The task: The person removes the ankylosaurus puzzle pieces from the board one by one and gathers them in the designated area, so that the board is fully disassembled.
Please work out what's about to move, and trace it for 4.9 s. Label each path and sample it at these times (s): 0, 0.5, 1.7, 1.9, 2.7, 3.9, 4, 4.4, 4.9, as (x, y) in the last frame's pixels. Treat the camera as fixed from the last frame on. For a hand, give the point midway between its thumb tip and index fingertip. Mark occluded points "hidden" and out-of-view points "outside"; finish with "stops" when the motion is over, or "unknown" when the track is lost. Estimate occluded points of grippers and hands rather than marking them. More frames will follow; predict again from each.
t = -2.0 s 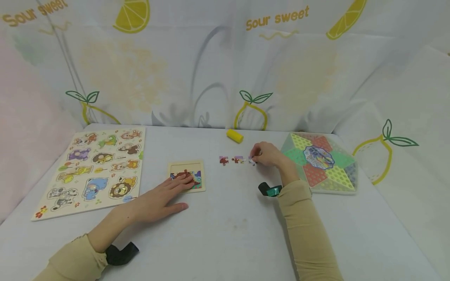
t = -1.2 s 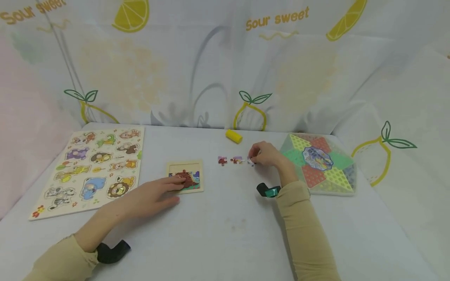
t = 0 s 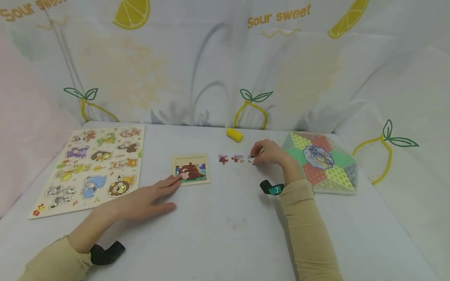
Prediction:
blue and pink puzzle piece: (179, 170) (179, 170) (179, 170) (179, 170) (178, 169) (178, 169) (178, 168) (180, 164) (210, 159)
right hand: (249, 159) (251, 159) (177, 165) (177, 167) (177, 168) (177, 169) (177, 169) (179, 166) (210, 159)

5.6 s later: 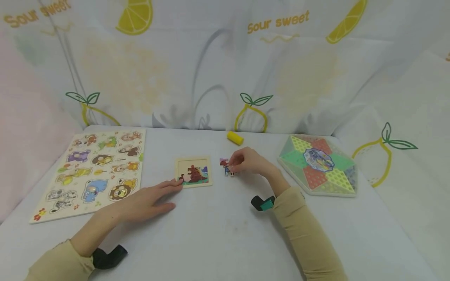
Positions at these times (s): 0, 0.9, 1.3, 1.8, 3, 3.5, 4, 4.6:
right hand: (226, 168) (223, 172) (224, 174) (225, 174) (221, 168) (191, 165) (188, 171) (187, 172)

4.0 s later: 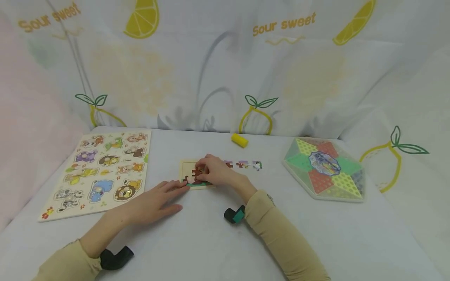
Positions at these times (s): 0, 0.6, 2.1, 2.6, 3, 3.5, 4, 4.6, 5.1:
dark red-brown puzzle piece: (198, 173) (197, 173) (197, 172) (197, 171) (197, 171) (202, 168) (233, 167) (246, 174) (244, 175)
right hand: (192, 173) (191, 173) (191, 172) (192, 171) (192, 171) (198, 165) (230, 165) (243, 171) (241, 172)

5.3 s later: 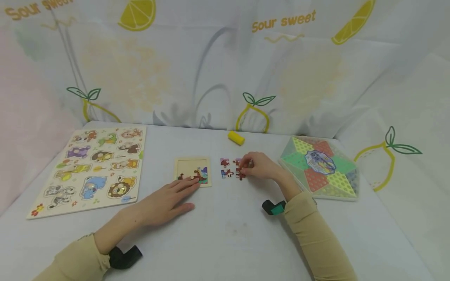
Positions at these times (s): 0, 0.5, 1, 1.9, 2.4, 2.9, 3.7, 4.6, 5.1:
right hand: (237, 170) (238, 169) (240, 173) (241, 175) (241, 173) (227, 161) (196, 170) (194, 175) (194, 174)

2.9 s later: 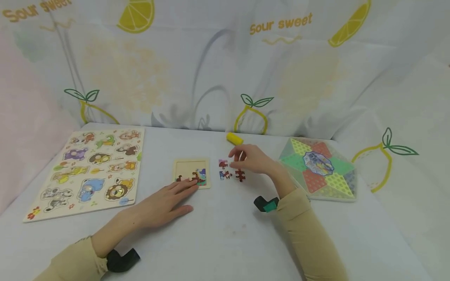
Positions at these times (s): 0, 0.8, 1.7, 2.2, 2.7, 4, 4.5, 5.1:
right hand: (225, 162) (194, 172) (192, 177) stops

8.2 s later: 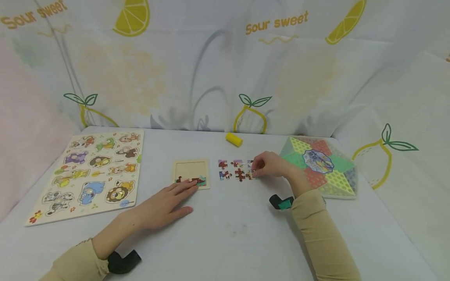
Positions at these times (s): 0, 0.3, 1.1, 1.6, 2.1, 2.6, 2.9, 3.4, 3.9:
right hand: (250, 174) (250, 175) (252, 176) (253, 176) (252, 176) (251, 175) (236, 160) (185, 167) (182, 176)

